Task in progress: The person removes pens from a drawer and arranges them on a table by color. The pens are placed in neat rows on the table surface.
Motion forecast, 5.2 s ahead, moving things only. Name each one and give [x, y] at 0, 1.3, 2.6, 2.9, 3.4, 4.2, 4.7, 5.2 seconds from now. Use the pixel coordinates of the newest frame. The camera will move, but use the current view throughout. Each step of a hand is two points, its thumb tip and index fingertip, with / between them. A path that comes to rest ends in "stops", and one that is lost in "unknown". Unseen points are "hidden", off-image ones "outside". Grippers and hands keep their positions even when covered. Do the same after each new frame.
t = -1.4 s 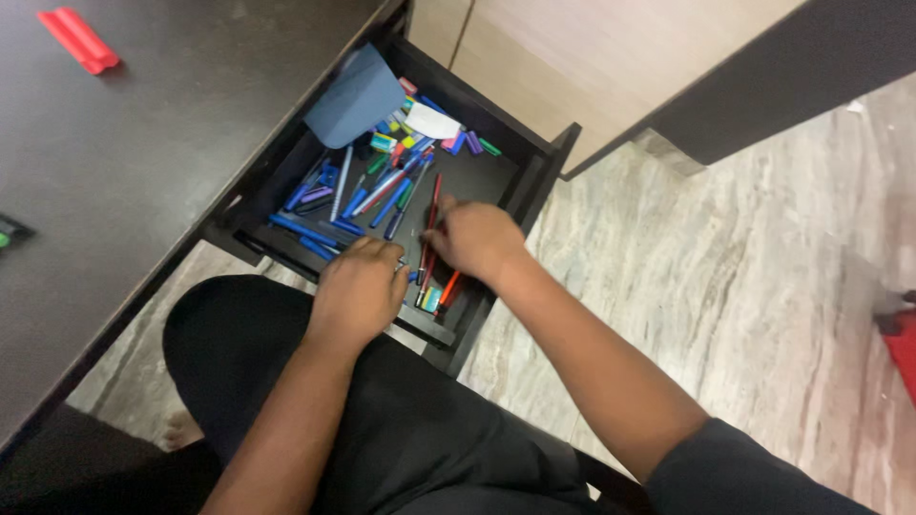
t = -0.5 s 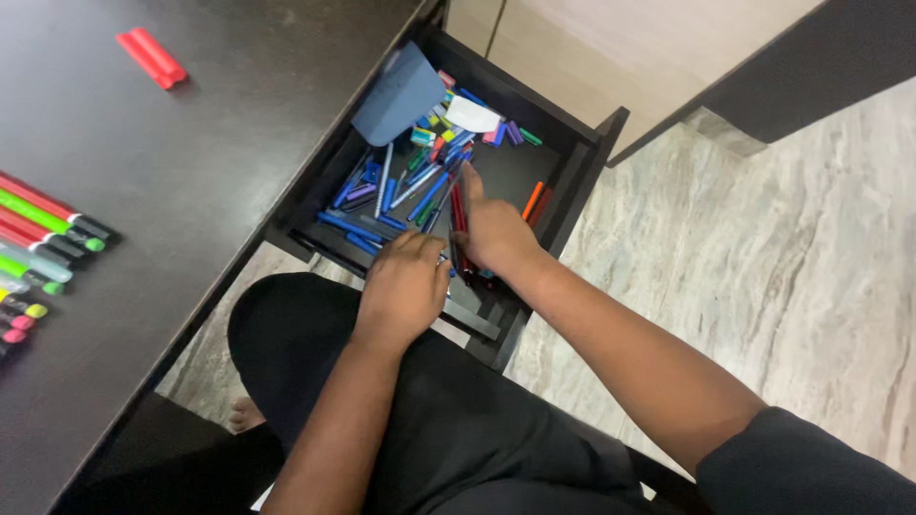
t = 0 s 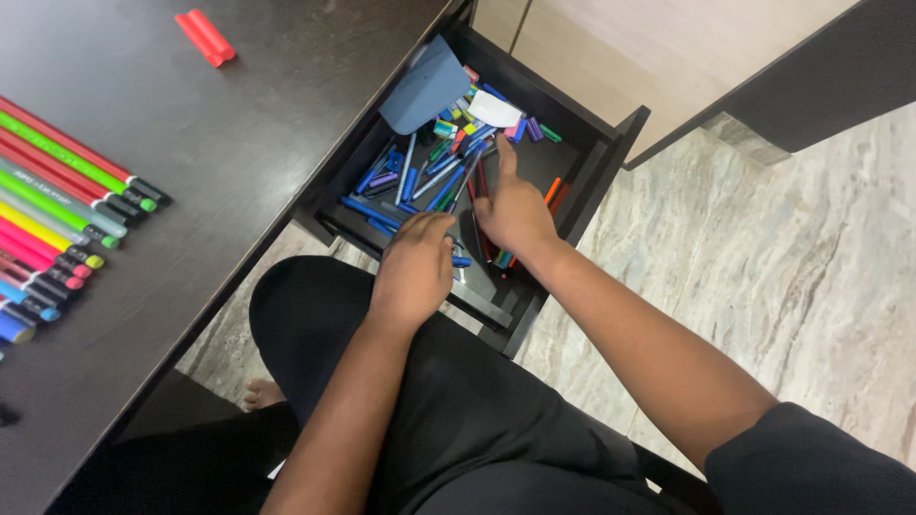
red pencil with black end: [482, 197] [443, 174] outside [26, 87] [33, 101] [46, 110] [46, 121] [60, 130]
left hand: [448, 240]/[450, 217] [393, 267]/[387, 224] outside outside outside outside outside outside
right hand: [484, 203]/[512, 135] [426, 193]/[429, 165] [6, 117]/outside [62, 127]/[50, 85] [68, 129]/[82, 122] [70, 136]/[80, 130] [61, 143]/[63, 118] [11, 179]/[23, 35]

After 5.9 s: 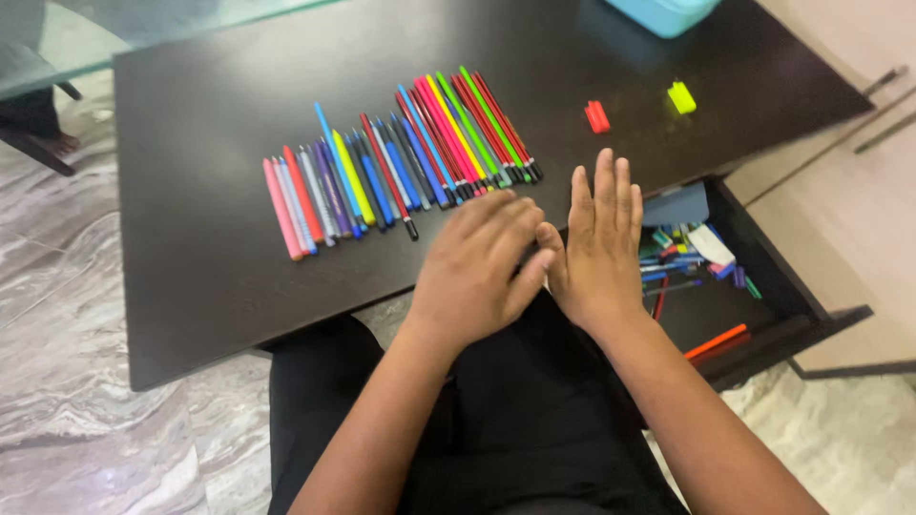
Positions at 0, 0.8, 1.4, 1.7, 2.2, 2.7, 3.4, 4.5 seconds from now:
red pencil with black end: [660, 298] [660, 298] [663, 320] [664, 313] [682, 307] [733, 265] [766, 199] [511, 114]
left hand: [548, 256]/[535, 211] [657, 298]/[673, 255] [538, 281]/[590, 276] [540, 279]/[595, 279] [590, 298]/[625, 295] [637, 276]/[647, 250] [433, 115]/[424, 81] [484, 192]/[485, 158]
right hand: [538, 229]/[585, 167] [678, 360]/[658, 297] [661, 325]/[677, 320] [649, 340]/[669, 321] [692, 293]/[677, 303] [709, 287]/[712, 295] [725, 253]/[753, 233] [533, 137]/[536, 134]

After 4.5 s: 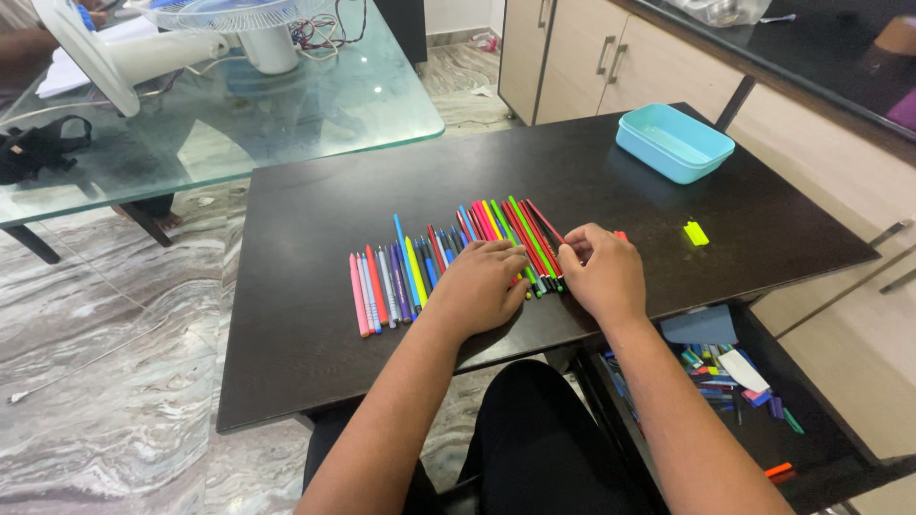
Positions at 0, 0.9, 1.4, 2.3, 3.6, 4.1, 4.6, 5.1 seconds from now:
left hand: [524, 284]/[526, 258] [525, 284]/[527, 259] [531, 286]/[530, 256] [536, 286]/[535, 253] [540, 291]/[540, 271] [532, 290]/[539, 261] [527, 289]/[539, 262] [529, 290]/[543, 252]
right hand: [565, 245]/[568, 242] [576, 295]/[582, 256] [564, 301]/[564, 266] [562, 302]/[555, 272] [566, 308]/[573, 266] [562, 329]/[577, 282] [560, 330]/[560, 290] [553, 347]/[569, 296]

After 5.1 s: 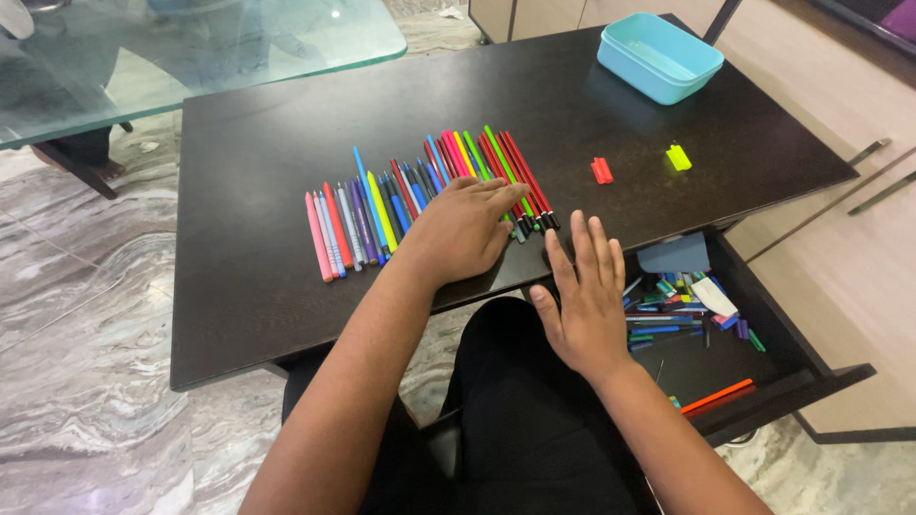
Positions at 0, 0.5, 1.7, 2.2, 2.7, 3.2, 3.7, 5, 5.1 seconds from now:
blue pen with dark grip: hidden hidden [615, 323] [616, 321] [608, 320] [622, 317] [653, 311] [531, 165] [526, 166]
left hand: [505, 226]/[521, 184] [506, 201]/[514, 136] [586, 314]/[601, 295] [585, 313]/[601, 296] [583, 313]/[598, 296] [581, 322]/[595, 297] [585, 337]/[602, 303] [457, 246]/[435, 200] [455, 245]/[440, 206]
right hand: [533, 286]/[549, 230] [544, 313]/[564, 255] [617, 356]/[627, 338] [615, 355]/[619, 334] [618, 354]/[608, 336] [635, 335]/[630, 316] [647, 321]/[658, 312] [547, 181]/[559, 183] [546, 179]/[556, 183]

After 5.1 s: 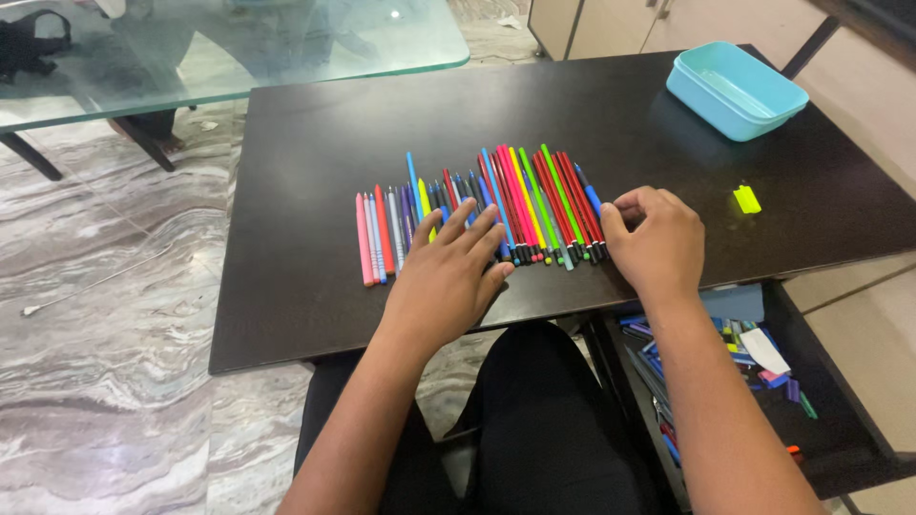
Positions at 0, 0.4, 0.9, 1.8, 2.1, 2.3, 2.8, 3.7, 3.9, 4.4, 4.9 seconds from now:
blue pen with dark grip: [591, 193] [595, 195] [597, 198] [601, 212] stops
left hand: [509, 266]/[497, 224] [508, 265]/[502, 227] [509, 268]/[502, 229] [509, 268]/[501, 230] [508, 268]/[500, 228] [508, 268]/[500, 228] [517, 274]/[505, 224] [706, 366]/[741, 391] [684, 362]/[711, 369] [623, 328]/[645, 332] [655, 369]/[656, 356]
right hand: [609, 208]/[619, 212] [610, 208]/[616, 211] [608, 211]/[612, 213] [628, 203]/[631, 204] [636, 207]/[632, 203] [637, 210]/[634, 204] [634, 269]/[667, 229] [647, 415]/[654, 409] [690, 387]/[695, 381] [713, 402]/[711, 382] [710, 391]/[709, 378]

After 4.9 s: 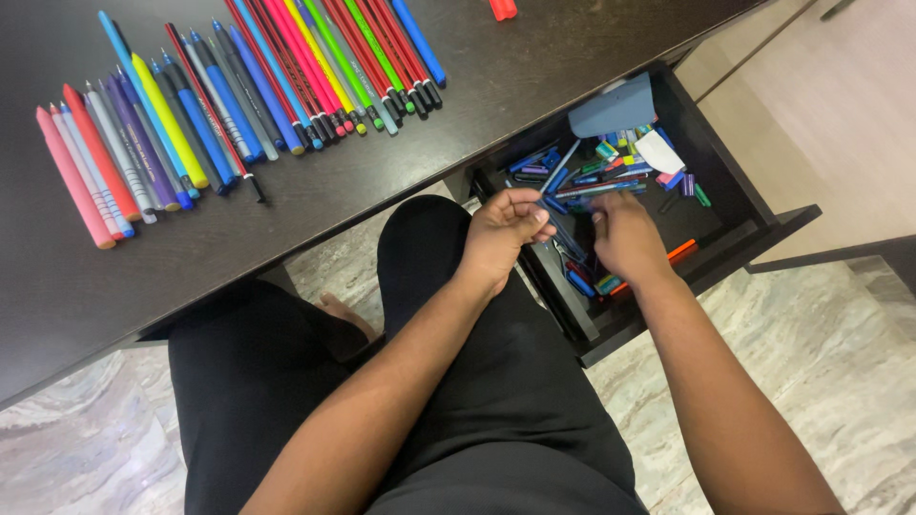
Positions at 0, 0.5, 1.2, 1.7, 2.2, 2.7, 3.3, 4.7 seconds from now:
translucent purple-blue pen: hidden [560, 216] [554, 222] [552, 208] [587, 200] outside outside hidden
left hand: [539, 212]/[540, 198] [542, 218]/[534, 195] [533, 206]/[537, 206] [531, 206]/[537, 198] [530, 231]/[535, 204] [111, 129]/[9, 51] [122, 160]/outside [555, 254]/[541, 191]
right hand: [598, 217]/[596, 204] [571, 219]/[570, 211] [552, 237]/[565, 226] [563, 218]/[567, 201] [593, 213]/[601, 202] outside outside [579, 252]/[585, 238]

